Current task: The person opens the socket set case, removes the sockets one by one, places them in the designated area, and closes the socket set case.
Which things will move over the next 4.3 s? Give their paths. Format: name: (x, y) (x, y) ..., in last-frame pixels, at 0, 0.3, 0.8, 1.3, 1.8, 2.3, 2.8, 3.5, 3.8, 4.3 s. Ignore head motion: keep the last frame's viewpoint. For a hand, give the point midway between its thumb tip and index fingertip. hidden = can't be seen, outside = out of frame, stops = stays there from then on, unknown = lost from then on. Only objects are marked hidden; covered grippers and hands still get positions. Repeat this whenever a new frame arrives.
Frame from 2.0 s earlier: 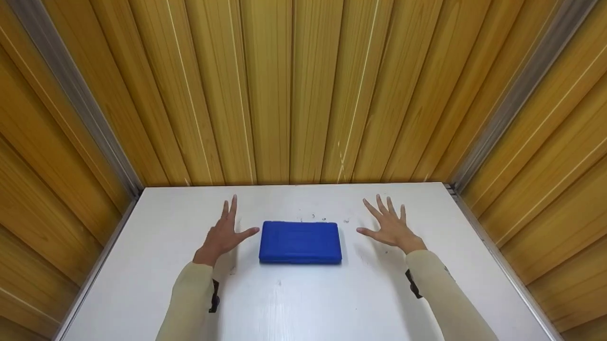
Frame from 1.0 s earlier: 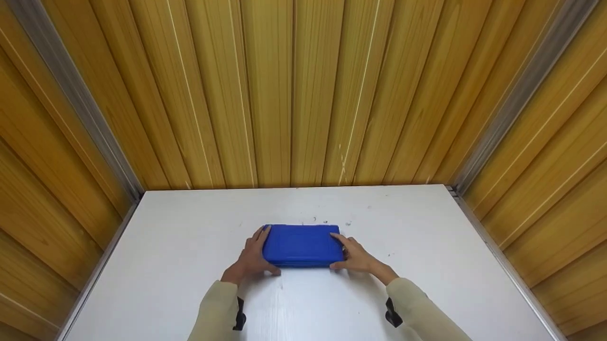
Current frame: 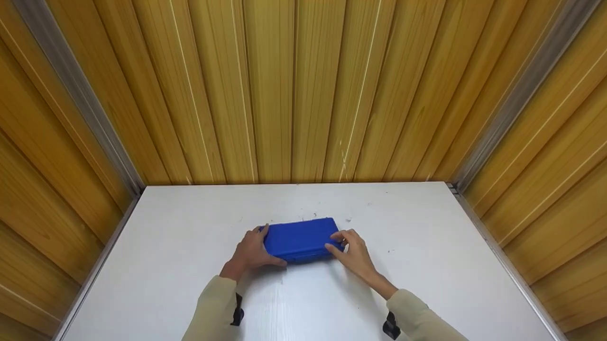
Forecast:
right hand: (333, 246) (324, 247) (319, 243) (319, 246) (320, 251) (341, 242) (342, 250) (340, 240) (341, 238) (340, 223)

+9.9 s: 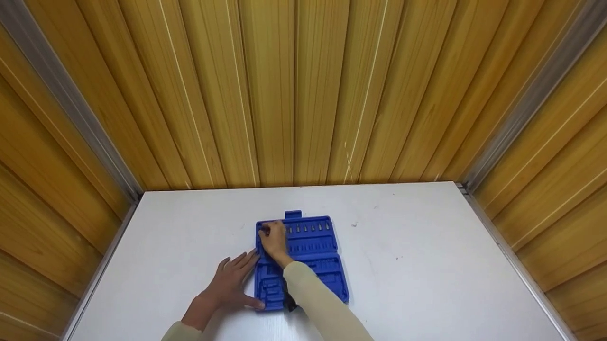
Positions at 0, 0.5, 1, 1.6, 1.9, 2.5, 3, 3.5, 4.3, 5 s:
small metal bit socket: (261, 232) (262, 231) (260, 233) (284, 229) (312, 224) (341, 227) (345, 237) stops
right hand: (266, 231) (265, 234) (263, 235) (289, 226) (317, 224) (346, 229) (349, 240) (349, 240) (347, 230) (285, 230)

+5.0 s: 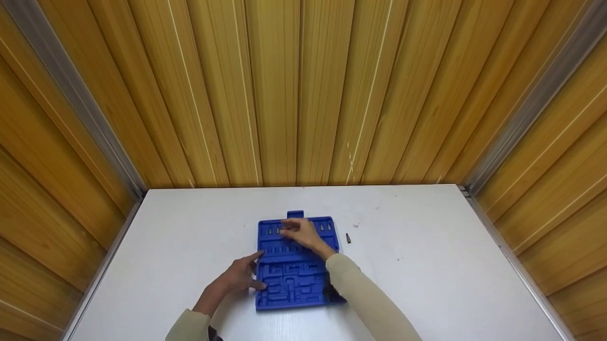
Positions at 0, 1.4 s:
right hand: (287, 230) (274, 233)

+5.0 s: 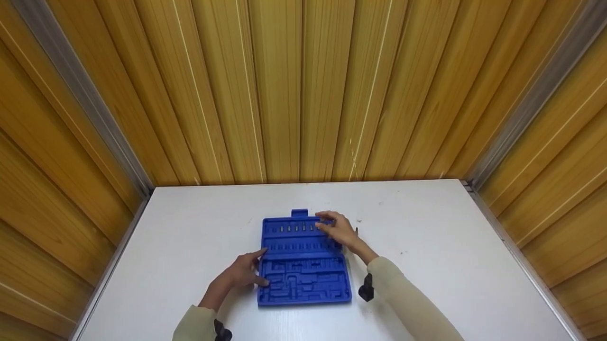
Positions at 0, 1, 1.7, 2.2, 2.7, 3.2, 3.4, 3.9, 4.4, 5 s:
small metal bit socket: (282, 229) (283, 228) (282, 227) (284, 225) (311, 218) (361, 218) (372, 221) (372, 223) (367, 229) (363, 232)
right hand: (321, 223) (289, 227) (286, 230) (290, 231) (317, 219) (365, 216) (376, 221) (374, 226) (371, 231) (367, 235)

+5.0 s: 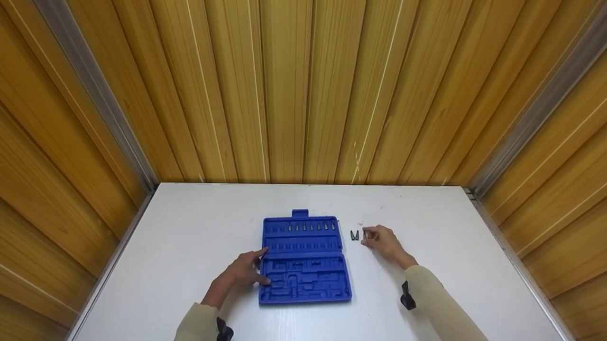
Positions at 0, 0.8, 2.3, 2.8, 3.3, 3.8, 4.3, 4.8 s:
small metal bit socket: (289, 228) (289, 228) (290, 227) (290, 226) (297, 229) (326, 224) (354, 220) (373, 233)
right hand: (368, 239) (329, 228) (295, 229) (294, 228) (301, 232) (331, 225) (357, 224) (376, 236)

